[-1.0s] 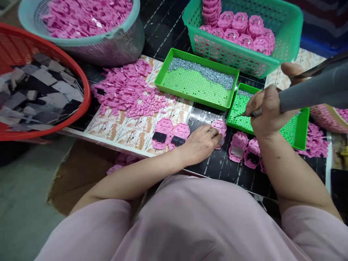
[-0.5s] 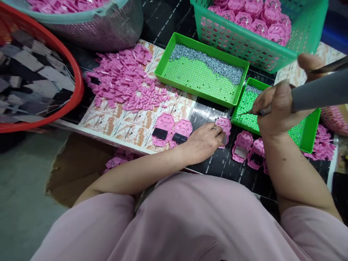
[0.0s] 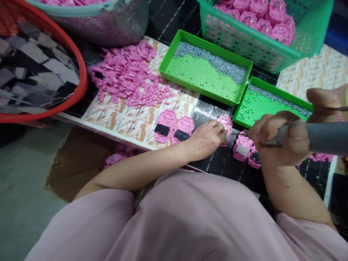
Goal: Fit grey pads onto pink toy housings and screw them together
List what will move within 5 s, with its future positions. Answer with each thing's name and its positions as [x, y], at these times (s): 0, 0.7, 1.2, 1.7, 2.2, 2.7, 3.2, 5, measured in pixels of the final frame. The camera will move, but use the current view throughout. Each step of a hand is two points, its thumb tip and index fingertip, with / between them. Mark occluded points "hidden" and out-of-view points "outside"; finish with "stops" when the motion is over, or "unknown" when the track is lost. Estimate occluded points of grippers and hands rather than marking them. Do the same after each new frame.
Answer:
grey electric screwdriver: [310, 137] [307, 136] [322, 130] [339, 123] hidden [316, 189] [311, 180] hidden
left hand: [226, 140]/[224, 133] [225, 139]/[223, 135] [226, 141]/[224, 134] [228, 137]/[233, 126] [229, 145]/[222, 143] [229, 147]/[219, 144] [228, 147]/[220, 144] [225, 150]/[225, 135]
right hand: [289, 125]/[274, 131] [266, 126]/[271, 122] unknown

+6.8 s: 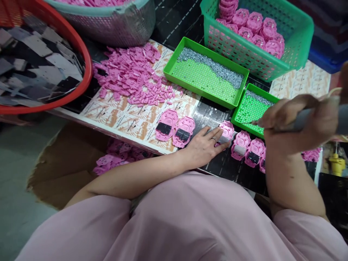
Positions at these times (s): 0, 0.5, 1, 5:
grey electric screwdriver: [310, 120] [307, 98] [305, 83] [283, 139]
pink housing with black pad: [183, 132] [183, 132] [183, 132] [214, 134]
pink housing with black pad: [166, 125] [166, 125] [166, 125] [198, 126]
left hand: [219, 146]/[228, 142] [218, 147]/[228, 142] [217, 146]/[228, 142] [214, 145]/[214, 137]

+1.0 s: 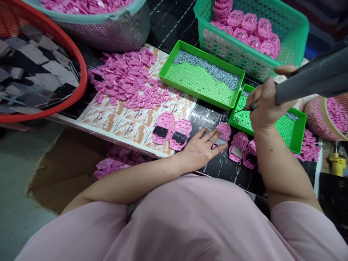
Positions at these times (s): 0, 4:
grey electric screwdriver: [299, 85] [277, 143]
pink housing with grey pad: [221, 136] [226, 142]
pink housing with black pad: [180, 135] [211, 136]
pink housing with black pad: [163, 128] [195, 128]
left hand: [215, 148]/[226, 144] [212, 147]/[212, 139]
right hand: [266, 78]/[266, 72] [287, 129]/[265, 151]

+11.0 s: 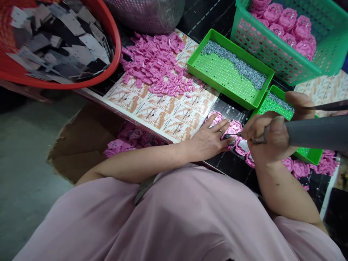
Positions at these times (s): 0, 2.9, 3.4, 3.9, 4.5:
grey electric screwdriver: [302, 133] hidden [330, 109] [310, 130] [292, 128]
pink housing with black pad: [214, 122] [214, 126] [213, 126] [219, 126] [221, 126]
left hand: [229, 147]/[234, 137] [214, 136]/[213, 129] [214, 134]/[214, 128] [219, 135]/[218, 130] [219, 135]/[220, 130]

